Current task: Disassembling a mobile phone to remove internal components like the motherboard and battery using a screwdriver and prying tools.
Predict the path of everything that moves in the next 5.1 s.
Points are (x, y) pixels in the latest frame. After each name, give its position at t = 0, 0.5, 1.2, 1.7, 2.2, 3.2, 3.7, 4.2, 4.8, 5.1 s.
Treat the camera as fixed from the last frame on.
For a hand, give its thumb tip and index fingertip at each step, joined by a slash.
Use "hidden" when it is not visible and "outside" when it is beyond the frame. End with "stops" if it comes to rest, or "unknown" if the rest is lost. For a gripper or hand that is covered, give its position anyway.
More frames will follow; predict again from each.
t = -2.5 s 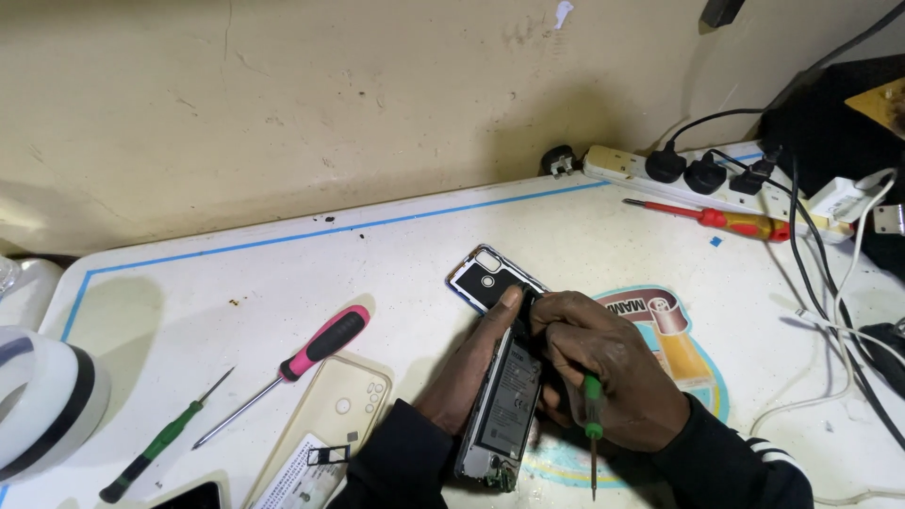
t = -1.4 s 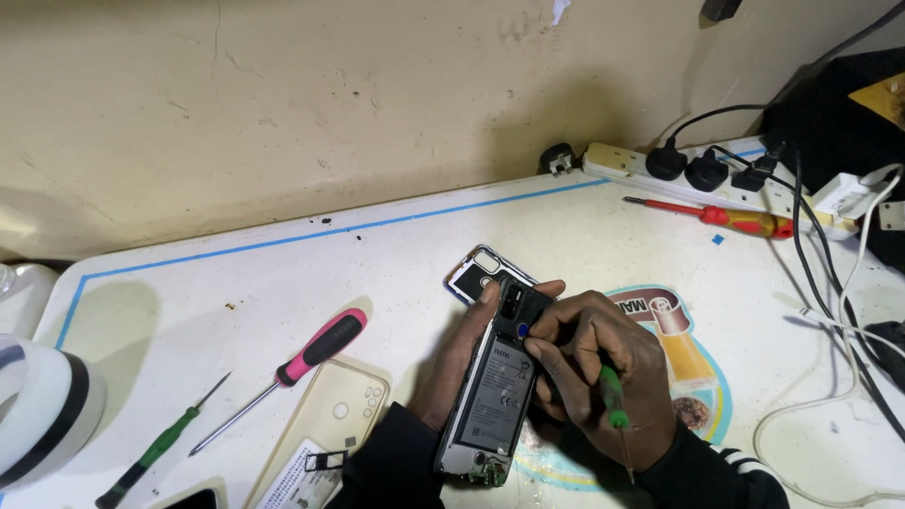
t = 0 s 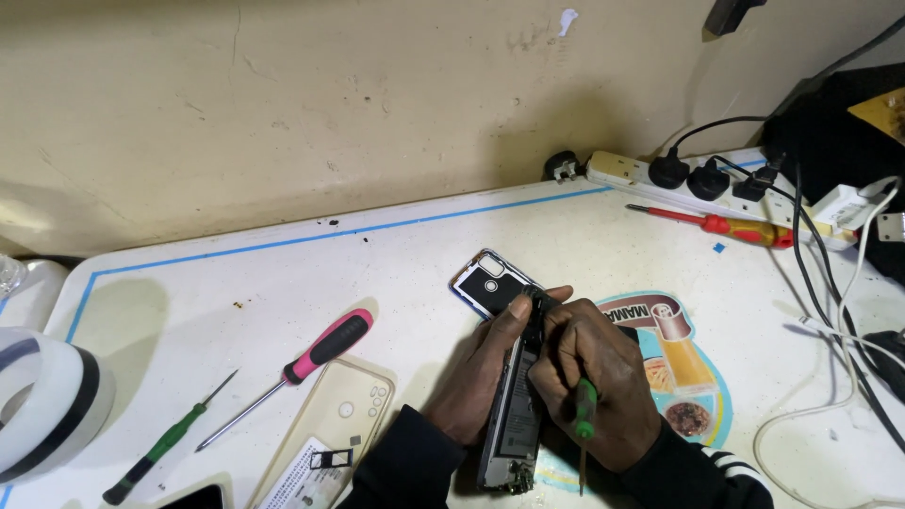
opened Tecno smartphone: (516, 396) (514, 388) (484, 372) (486, 353) (484, 353) (491, 355) (501, 365) stops
small green screwdriver: (584, 421) (658, 383) (629, 356) (658, 291) (582, 307) (564, 320) (581, 323) (604, 320) (599, 315) (598, 315)
black motherboard cover: (533, 321) (535, 320) (500, 301) (486, 286) (485, 286) (497, 288) (509, 294) (516, 297) stops
left hand: (524, 301)/(570, 293) (508, 296)/(569, 288) (452, 287)/(554, 299) (446, 276)/(532, 270) (445, 276)/(533, 283) (458, 279)/(543, 286) (485, 283)/(545, 299) (494, 283)/(553, 306) stops
right hand: (543, 349)/(570, 376) (582, 325)/(616, 366) (565, 334)/(614, 354) (635, 294)/(609, 229) (589, 325)/(588, 300) (577, 344)/(570, 315) (589, 334)/(578, 316) (615, 314)/(606, 315) (610, 324)/(608, 306) (606, 323)/(602, 307)

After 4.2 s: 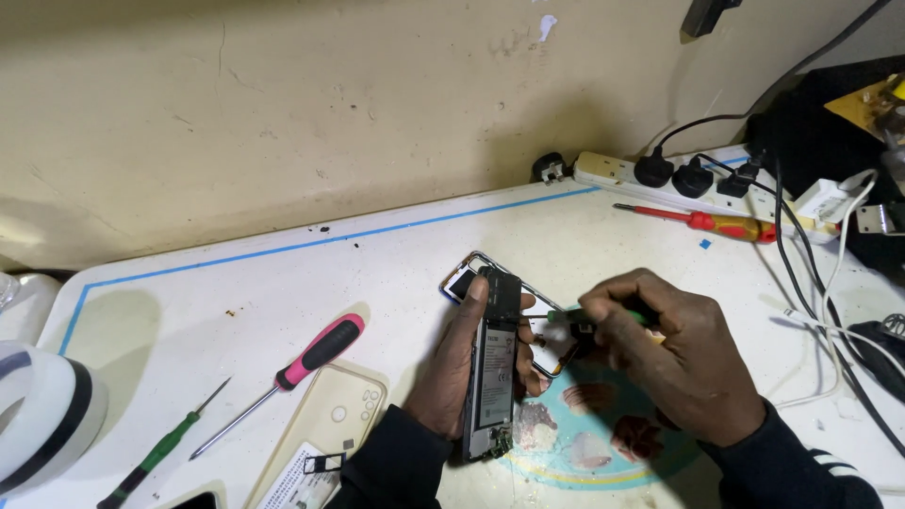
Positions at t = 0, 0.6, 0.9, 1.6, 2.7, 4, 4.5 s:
opened Tecno smartphone: (492, 365) (492, 365) (493, 365) (469, 350) (504, 380) (509, 388) (493, 380)
small green screwdriver: (585, 315) (581, 310) (579, 311) (592, 306) (600, 330) (628, 370) (729, 280)
black motherboard cover: (501, 296) (501, 296) (501, 295) (460, 282) (524, 313) (564, 295) (636, 255)
small silver and black phone module: hidden hidden hidden hidden hidden (554, 312) (530, 297)
left hand: (477, 282)/(537, 303) (477, 283)/(536, 302) (476, 284)/(535, 301) (420, 275)/(508, 284) (478, 294)/(556, 334) (494, 298)/(567, 348) (460, 288)/(568, 316)
right hand: (595, 309)/(587, 310) (590, 318)/(590, 301) (586, 318)/(583, 303) (601, 310)/(605, 295) (553, 351)/(556, 293) (583, 318)/(608, 351) (643, 272)/(678, 308)

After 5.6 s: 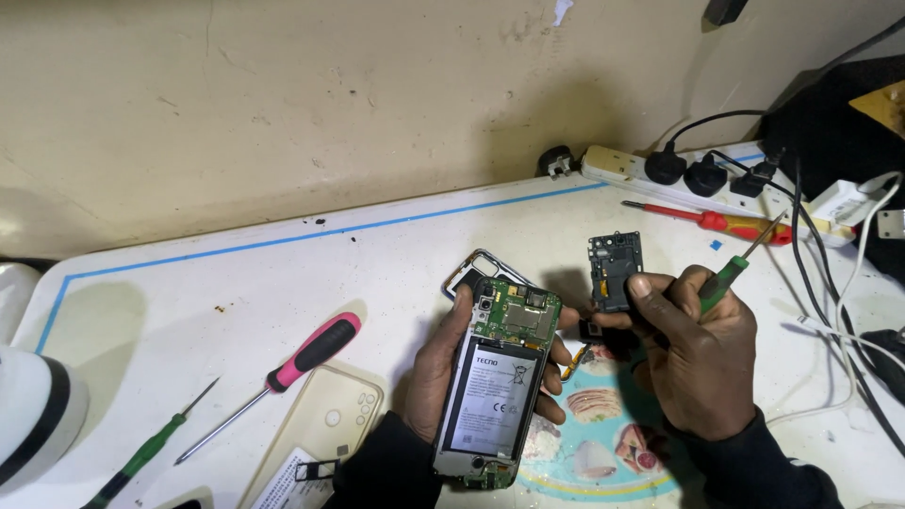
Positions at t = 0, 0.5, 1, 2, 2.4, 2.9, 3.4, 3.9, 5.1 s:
opened Tecno smartphone: (496, 385) (497, 382) (498, 382) (501, 385) (499, 384) (501, 385) (499, 384) (494, 384) (575, 355)
small green screwdriver: (727, 276) (729, 273) (715, 274) (669, 277) (676, 278) (699, 270) (696, 270) (632, 266) hidden
black motherboard cover: (615, 271) (612, 285) (623, 287) (601, 298) (594, 296) (608, 281) (602, 288) stops
left hand: (461, 294)/(575, 318) (458, 289)/(573, 314) (459, 289)/(575, 314) (466, 291)/(581, 322) (466, 291)/(580, 320) (464, 291)/(582, 323) (462, 291)/(581, 318) (456, 286)/(574, 313) (670, 425)/(590, 266)
right hand: (637, 288)/(689, 319) (638, 295)/(688, 318) (624, 295)/(676, 321) (613, 293)/(660, 316) (623, 292)/(663, 314) (636, 287)/(677, 307) (637, 281)/(675, 309) (642, 276)/(623, 269) (599, 328)/(602, 286)

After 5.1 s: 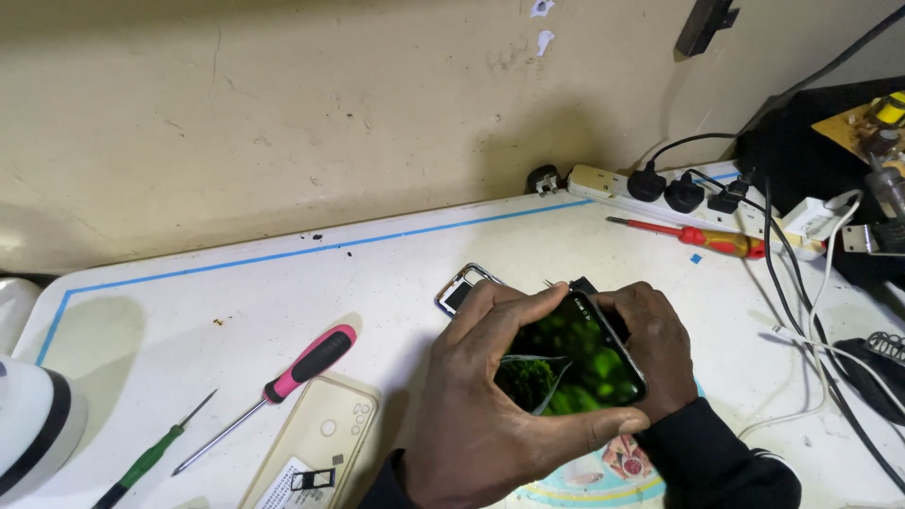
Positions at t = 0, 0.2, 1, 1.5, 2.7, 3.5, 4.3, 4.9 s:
opened Tecno smartphone: (554, 365) (559, 369) (512, 402) (520, 407) (520, 406) (503, 389) stops
small green screwdriver: hidden hidden (580, 297) (578, 301) (575, 300) (587, 299) (635, 285) (632, 274)
small silver and black phone module: hidden hidden (531, 315) (545, 320) (544, 319) (508, 301) stops
left hand: (640, 428)/(567, 282) (640, 427)/(568, 285) (486, 315)/(558, 323) (485, 317)/(585, 361) (484, 314)/(575, 350) (448, 307)/(538, 322) (453, 308)/(543, 325) (455, 305)/(551, 339)
right hand: (585, 342)/(588, 301) (581, 334)/(590, 301) (590, 315)/(591, 301) (601, 307)/(600, 297) (582, 324)/(576, 316) (604, 316)/(615, 312) (646, 298)/(652, 302) (627, 279)/(642, 270)

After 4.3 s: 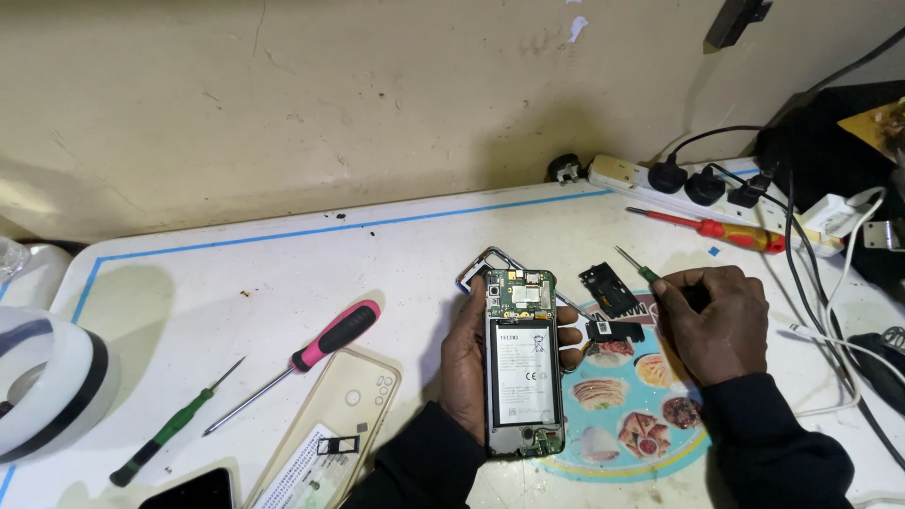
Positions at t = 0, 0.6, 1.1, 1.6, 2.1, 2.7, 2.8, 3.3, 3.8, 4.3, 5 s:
opened Tecno smartphone: (523, 363) (528, 364) (527, 361) (524, 356) (520, 366) (530, 368) (529, 368) (532, 373) (536, 382) stops
small green screwdriver: (648, 274) (646, 263) (702, 241) stops
green screwdriver with long black end: (178, 420) (178, 420) (178, 420) (204, 360) (645, 273) (651, 291) (653, 288) (659, 282) (664, 277) (662, 274) (635, 300)
small silver and black phone module: (533, 279) (531, 279) (534, 280) (529, 277) (532, 283) (547, 286) (547, 286) (555, 293) (569, 305) (571, 310) (563, 311)
left hand: (476, 282)/(563, 302) (478, 280)/(571, 315) (487, 279)/(565, 311) (477, 281)/(542, 287) (477, 281)/(548, 277) (485, 281)/(561, 272) (487, 282)/(564, 272) (498, 285)/(574, 281) (516, 286)/(588, 289) (516, 285)/(596, 310) (500, 288)/(580, 293)
right hand: (661, 285)/(666, 288) (646, 262)/(661, 254) (203, 449)/(188, 417) (201, 375)/(173, 357) (621, 270)/(627, 269) (609, 280)/(607, 280) (614, 276)/(612, 278) (620, 276)/(620, 278) (620, 282)/(614, 288) (629, 277)/(623, 293) (573, 327)/(576, 300)

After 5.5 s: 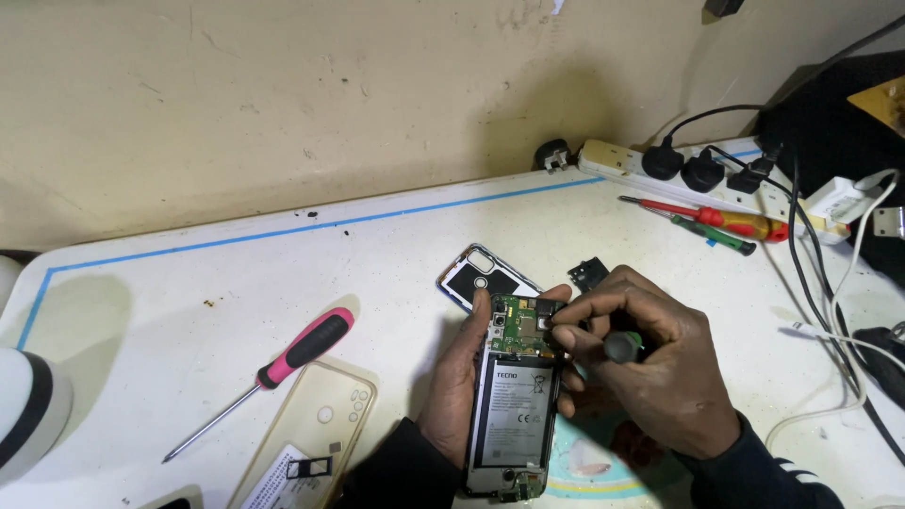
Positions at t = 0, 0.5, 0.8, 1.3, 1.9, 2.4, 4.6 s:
opened Tecno smartphone: (515, 397) (513, 399) (514, 398) (518, 399) (517, 398) (517, 399) (600, 411)
green screwdriver with long black end: (625, 344) (612, 362) (611, 368) (655, 350) (614, 364) (606, 396) (688, 334)
left hand: (480, 295)/(566, 295) (481, 294)/(574, 310) (479, 296)/(566, 294) (481, 295)/(573, 297) (484, 295)/(572, 293) (487, 297)/(566, 295) (573, 445)/(567, 423)
right hand: (557, 335)/(564, 328) (555, 336)/(551, 327) (554, 340)/(549, 313) (591, 302)/(589, 303) (565, 323)/(564, 316) (560, 333)/(565, 322) (551, 357)/(545, 312)

